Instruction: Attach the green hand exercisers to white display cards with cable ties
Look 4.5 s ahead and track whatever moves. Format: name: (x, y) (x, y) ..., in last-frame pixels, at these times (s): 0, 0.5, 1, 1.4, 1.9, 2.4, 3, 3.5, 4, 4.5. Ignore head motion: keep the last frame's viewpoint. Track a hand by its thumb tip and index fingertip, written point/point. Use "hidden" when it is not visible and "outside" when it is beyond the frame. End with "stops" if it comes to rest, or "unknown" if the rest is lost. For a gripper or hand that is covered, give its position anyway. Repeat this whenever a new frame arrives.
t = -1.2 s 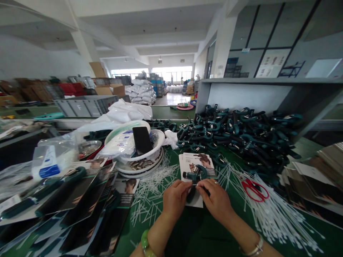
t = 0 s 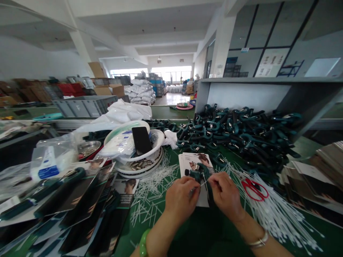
printed white display card: (198, 178) (203, 181) (204, 180) (204, 183) (207, 185) (206, 183) (205, 183) (206, 185) (207, 187) (205, 189)
red-handled scissors: (252, 187) (252, 187) (252, 187) (252, 187) (256, 191) (231, 202) (220, 193) (222, 196) (220, 193) (207, 181)
white cable tie: (203, 183) (193, 183) (198, 182) (189, 180) hidden hidden hidden hidden (195, 188) (195, 186)
left hand: (196, 188)/(199, 187) (185, 186)/(185, 181) (195, 181)/(191, 178) (191, 181)/(188, 179) (199, 182)/(198, 179) (198, 180)/(198, 183) (197, 180)/(197, 184) (194, 178)/(195, 183) (191, 185)/(188, 183) (190, 184)/(188, 183)
right hand: (210, 179)/(207, 182) (200, 188)/(199, 193) (201, 187)/(199, 192) (230, 183)/(229, 184) (261, 196)/(252, 185) (227, 205)/(220, 197) (215, 188)/(218, 194) (212, 193)/(215, 199) (214, 202)/(214, 196) (208, 194)/(208, 186)

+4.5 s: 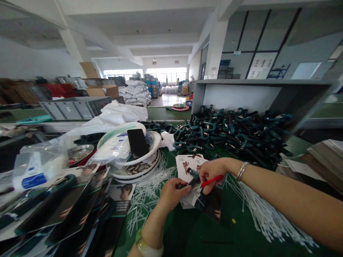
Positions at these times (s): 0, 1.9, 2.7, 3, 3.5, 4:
green hand exerciser: (196, 180) (60, 186) stops
printed white display card: (205, 191) (69, 192) stops
red-handled scissors: (207, 183) hidden (271, 189) stops
white cable tie: hidden (239, 175) (220, 169) (216, 180) (214, 186) (207, 184)
left hand: (190, 187)/(187, 186) (190, 183)/(183, 176) (195, 183)/(185, 172) (195, 186)/(186, 173) (195, 190)/(187, 176) (204, 191)/(202, 185)
right hand: (209, 197)/(208, 189) (242, 174)/(240, 175) (230, 169)/(228, 167) (224, 183)/(218, 179) (227, 192)/(222, 188) (218, 194)/(211, 192)

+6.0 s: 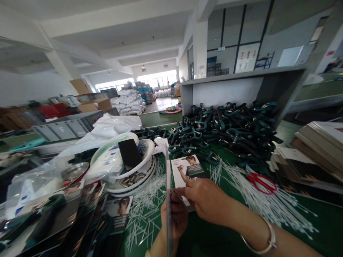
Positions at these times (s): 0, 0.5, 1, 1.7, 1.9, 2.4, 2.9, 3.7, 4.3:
printed white display card: (168, 196) (176, 196) (198, 192) (192, 185) (190, 183) (192, 184) (187, 182) (189, 184) (186, 179)
white cable tie: (173, 191) (180, 186) (191, 182) (187, 178) (186, 177) (196, 185) (193, 179) (189, 171) hidden
white cable tie: hidden hidden hidden hidden (228, 170) (240, 160) (209, 180) (208, 181) (190, 192)
left hand: (172, 190)/(183, 196) (175, 191)/(180, 196) (186, 189)/(189, 188) unknown
right hand: (188, 199)/(174, 193) (188, 195)/(179, 192) (206, 173)/(201, 170) (226, 177)/(226, 179) (228, 174)/(229, 179) (226, 164)/(231, 166) (203, 184)/(205, 188) (205, 190)/(207, 193) (204, 197)/(198, 188)

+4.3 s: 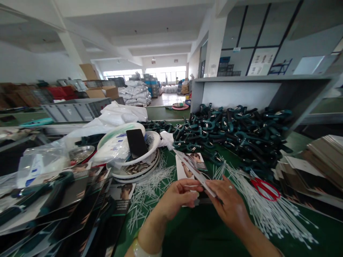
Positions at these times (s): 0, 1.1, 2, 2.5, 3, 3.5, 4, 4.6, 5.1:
green hand exerciser: hidden hidden hidden hidden (208, 143) (192, 170) (192, 168) (195, 174) (195, 173)
white cable tie: hidden hidden (193, 173) (189, 165) (185, 173) (177, 181) (177, 181) (193, 167) (195, 171)
white cable tie: (196, 186) (202, 181) (178, 183) (187, 189) (198, 194) stops
left hand: (197, 192)/(199, 184) (200, 182)/(198, 186) (181, 174)/(180, 178) (187, 186)/(176, 169) (188, 188)/(186, 171) (188, 188)/(179, 167) (187, 189)/(174, 165) (196, 166)/(194, 163) (196, 169)/(198, 169)
right hand: (210, 193)/(204, 184) (207, 190)/(203, 184) (198, 195)/(191, 186) (209, 158)/(205, 155) (212, 153)/(209, 147) (207, 172)/(197, 169) (205, 171)/(196, 167) (203, 189)/(197, 184) (198, 174)/(196, 177)

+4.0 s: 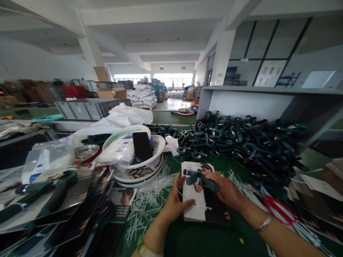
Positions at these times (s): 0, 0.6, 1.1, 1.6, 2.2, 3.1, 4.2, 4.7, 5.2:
green hand exerciser: (200, 179) (202, 185) (202, 185) (203, 184) stops
white cable tie: (181, 191) (200, 177) (203, 182) (202, 181) (204, 180) (205, 185) (208, 190) stops
white cable tie: (203, 207) (203, 207) (203, 207) (203, 207) (203, 207) hidden (197, 204) (198, 199) (200, 199)
left hand: (193, 201)/(180, 173) (203, 177)/(201, 173) (203, 180)/(205, 180) (202, 181)/(206, 181) (202, 179)/(205, 180) (203, 188)/(200, 182) (191, 199)/(192, 199) (195, 200)/(199, 198) (195, 202)/(200, 200)
right hand: (214, 184)/(205, 178) (211, 204)/(204, 197) (206, 186)/(203, 189) (205, 182)/(203, 190) (204, 183)/(203, 182) (208, 196)/(206, 200) (214, 219)/(209, 222) (203, 200)/(204, 202) (202, 200)/(204, 205)

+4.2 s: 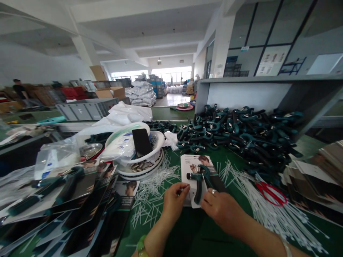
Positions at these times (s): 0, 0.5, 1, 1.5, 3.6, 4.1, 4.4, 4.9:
red-handled scissors: (268, 191) (268, 191) (268, 191) (268, 191) hidden hidden (244, 210) (229, 195)
printed white display card: (199, 180) (199, 180) (199, 180) (199, 180) (213, 186) stops
green hand exerciser: (200, 176) (200, 176) (200, 176) (200, 176) (208, 178) stops
white cable tie: (195, 192) (196, 187) (198, 187) (197, 188) (198, 186) hidden hidden hidden
left hand: (188, 187)/(189, 187) (191, 188)/(195, 186) (192, 189)/(197, 187) (197, 189)/(198, 189) (195, 186)/(191, 185) (200, 185)/(199, 180) (204, 186)/(203, 186) (202, 185)/(203, 188)
right hand: (209, 203)/(205, 206) (198, 187)/(200, 189) (198, 187)/(200, 191) (198, 192)/(200, 192) (244, 178)/(243, 179) unknown

